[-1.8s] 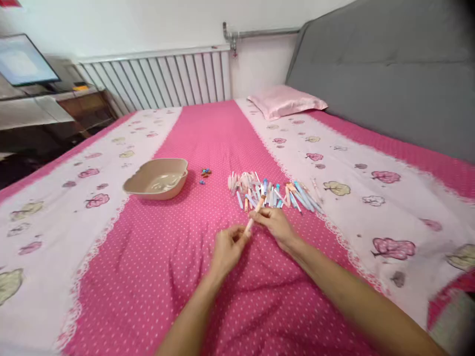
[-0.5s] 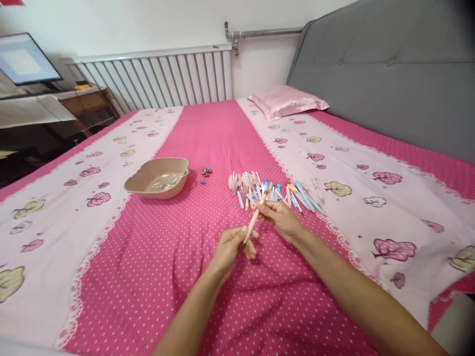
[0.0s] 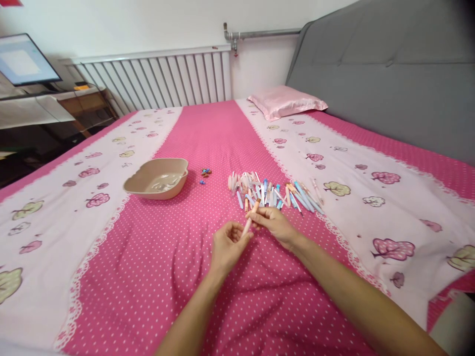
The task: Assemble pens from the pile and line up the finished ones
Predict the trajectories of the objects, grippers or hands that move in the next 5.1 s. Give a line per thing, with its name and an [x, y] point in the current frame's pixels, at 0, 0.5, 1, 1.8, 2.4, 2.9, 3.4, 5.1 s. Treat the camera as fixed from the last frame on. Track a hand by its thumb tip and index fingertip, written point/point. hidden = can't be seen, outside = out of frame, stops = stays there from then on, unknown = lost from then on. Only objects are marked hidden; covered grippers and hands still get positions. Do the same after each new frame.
orange pen barrel with brown end: [255, 208] [256, 206] [256, 206] [267, 201] [297, 184] [279, 195] [263, 205] [292, 216]
pale pink pen grip section: [247, 226] [247, 227] [245, 232] [247, 226] [247, 228] [230, 218] hidden hidden
left hand: [254, 232]/[246, 234] [255, 232]/[247, 226] [246, 222]/[252, 235] [250, 226]/[253, 234] [254, 230]/[252, 237] [241, 227]/[235, 219] [254, 235]/[246, 215] [239, 235]/[227, 220]
right hand: [248, 215]/[248, 221] [250, 213]/[248, 218] [251, 212]/[247, 216] [262, 208]/[260, 208] [279, 186]/[285, 195] unknown

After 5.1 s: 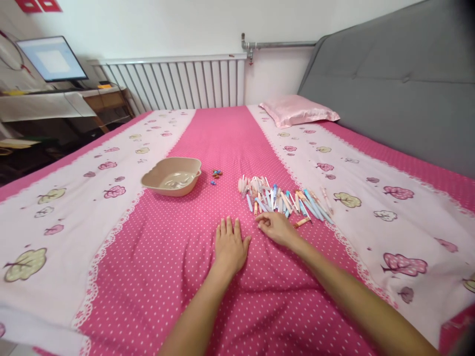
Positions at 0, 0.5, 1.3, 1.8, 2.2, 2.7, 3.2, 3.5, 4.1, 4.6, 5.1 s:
orange pen barrel with brown end: [302, 222] [302, 222] [302, 222] [287, 217] [274, 214] [270, 220] stops
pile of pastel pen parts: [272, 197] [272, 197] [272, 197] [271, 193] [260, 184] [250, 177] stops
bunch of blue and orange pens: [313, 204] [313, 204] [313, 204] [302, 198] [280, 184] [267, 172] [279, 162] [284, 151] [249, 159] stops
pink pen: hidden hidden hidden hidden hidden hidden hidden hidden [244, 151] [253, 155] [263, 156]
blue pen barrel: hidden hidden hidden hidden [274, 203] [265, 199] [265, 199] [265, 189] [260, 185] stops
left hand: [249, 235]/[237, 220] [246, 234]/[237, 220] [251, 233]/[238, 217] [283, 229]/[257, 194] [272, 202]/[256, 180] [258, 191]/[244, 172] [291, 219]/[294, 207] [277, 201]/[281, 204] [250, 157]/[253, 158] [257, 164]/[257, 169] [265, 166]/[259, 170]
right hand: [259, 223]/[253, 222] [203, 198]/[202, 186] [308, 222]/[320, 189] [291, 218]/[299, 189] [275, 196]/[277, 179] [264, 186]/[262, 168] [279, 174]/[273, 166] [281, 159]/[278, 152] [250, 172]/[244, 155] [255, 160]/[256, 159] [259, 153]/[262, 158]

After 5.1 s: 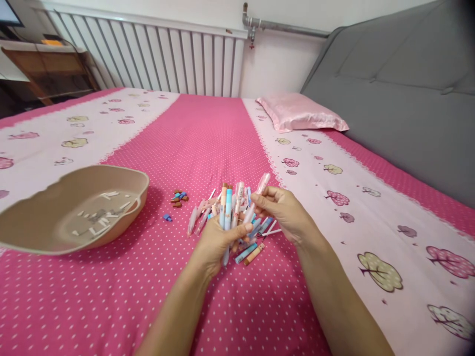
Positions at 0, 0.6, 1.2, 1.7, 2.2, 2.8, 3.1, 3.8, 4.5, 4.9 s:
bunch of blue and orange pens: [226, 216] [231, 219] [239, 228] [222, 210] [225, 221] [230, 225] [227, 220] [225, 218] [225, 218] [227, 222]
pink pen: [257, 199] [259, 200] [260, 210] [247, 198] [249, 203] [249, 209] [249, 202] [249, 200] [249, 201] [248, 209]
pink pen: [238, 203] [243, 205] [245, 211] [237, 204] [231, 206] [228, 204] [234, 206] stops
left hand: [258, 225]/[247, 221] [259, 226]/[249, 226] [258, 226]/[258, 224] [255, 222]/[242, 219] [253, 225]/[247, 223] [251, 221]/[254, 224] [254, 221]/[249, 221] [253, 220]/[247, 218] [254, 221]/[246, 219] [250, 220]/[250, 222]
right hand: [251, 194]/[255, 199] [253, 195]/[260, 203] [259, 192]/[254, 198] [238, 205]/[248, 206] [242, 207]/[251, 211] [252, 203]/[245, 189] [243, 205]/[247, 203] [246, 206]/[243, 193] stops

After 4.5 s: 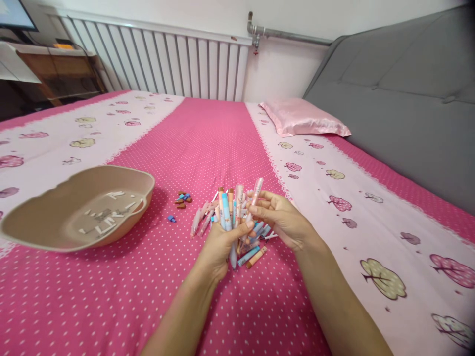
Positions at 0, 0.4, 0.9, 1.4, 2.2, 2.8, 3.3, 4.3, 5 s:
bunch of blue and orange pens: [229, 220] [231, 224] [228, 220] [230, 224] [229, 221] [226, 218] [213, 208] [227, 213] [232, 222]
pink pen: [239, 207] [238, 209] [237, 207] [237, 208] [240, 206] [239, 205] [225, 202] [255, 198] [257, 201]
white pen refill: hidden hidden hidden hidden [255, 205] [252, 205] [273, 193] [270, 197] [278, 196]
left hand: [258, 223]/[250, 222] [254, 222]/[254, 224] [255, 222]/[249, 219] [253, 221]/[252, 221] [251, 220]/[248, 224] [252, 218]/[245, 224] [238, 215]/[231, 213] [254, 220]/[246, 222] [251, 220]/[251, 229]
right hand: [248, 208]/[248, 196] [252, 208]/[248, 195] [249, 208]/[248, 196] [251, 206]/[250, 193] [263, 194]/[267, 187] [251, 202]/[249, 211] [282, 176]/[283, 182] [249, 197]/[256, 205] [250, 203]/[251, 210]

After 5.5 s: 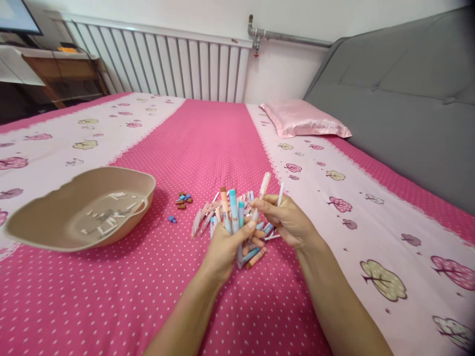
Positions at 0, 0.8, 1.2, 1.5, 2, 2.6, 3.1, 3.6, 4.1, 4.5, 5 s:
bunch of blue and orange pens: [234, 218] [239, 215] [236, 225] [227, 217] [224, 217] [228, 222] [230, 216] [228, 220] stops
pink pen: [260, 197] [254, 200] [253, 217] [246, 206] [243, 203] [247, 210] [252, 204] [248, 212] [249, 212] [248, 218] [242, 224]
white pen refill: [281, 195] [258, 209] [265, 201] [270, 199] [270, 198] [267, 199] [267, 200] [270, 197] [265, 200] [279, 193] [271, 201]
left hand: [259, 221]/[258, 225] [262, 234]/[249, 237] [257, 224]/[264, 234] [250, 222]/[257, 228] [249, 219]/[251, 224] [248, 221]/[252, 228] [256, 224]/[254, 229] [249, 220]/[246, 225] [245, 219]/[245, 224] [244, 221]/[246, 227] [243, 219]/[242, 224]
right hand: [253, 201]/[258, 211] [241, 211]/[245, 219] [248, 205]/[248, 212] [248, 204]/[254, 209] [247, 201]/[253, 204] [246, 210]/[240, 204] [244, 208]/[245, 205] [251, 208]/[249, 200] [249, 202]/[249, 208] [261, 194]/[263, 199] [255, 203]/[265, 216]

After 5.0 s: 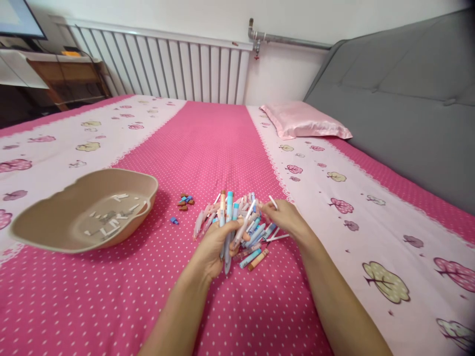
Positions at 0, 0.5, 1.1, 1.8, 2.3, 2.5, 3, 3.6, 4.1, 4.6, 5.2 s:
bunch of blue and orange pens: [228, 222] [230, 218] [225, 210] [225, 209] [178, 202] [159, 199] [209, 207] [223, 216] [229, 212] [224, 220] [225, 214]
white pen refill: [273, 203] [292, 196] [272, 206] [252, 200] [202, 191] [185, 188] hidden hidden hidden hidden hidden
white pen refill: [251, 209] [277, 195] [265, 202] [250, 199] [200, 191] [183, 188] hidden hidden hidden hidden hidden
blue pen: hidden hidden hidden hidden hidden hidden [213, 206] [250, 209] [255, 204] [251, 212] [248, 219]
left hand: [245, 221]/[244, 225] [249, 222]/[246, 230] [247, 218]/[241, 214] [237, 221]/[235, 226] unknown
right hand: [257, 205]/[268, 217] [277, 181]/[282, 190] [261, 198]/[266, 194] [253, 196]/[250, 192] [239, 210]/[240, 202] [249, 203]/[251, 197] [244, 206]/[245, 201] [253, 197]/[253, 206] [249, 201]/[254, 205] [257, 200]/[250, 193] [251, 206]/[245, 195]

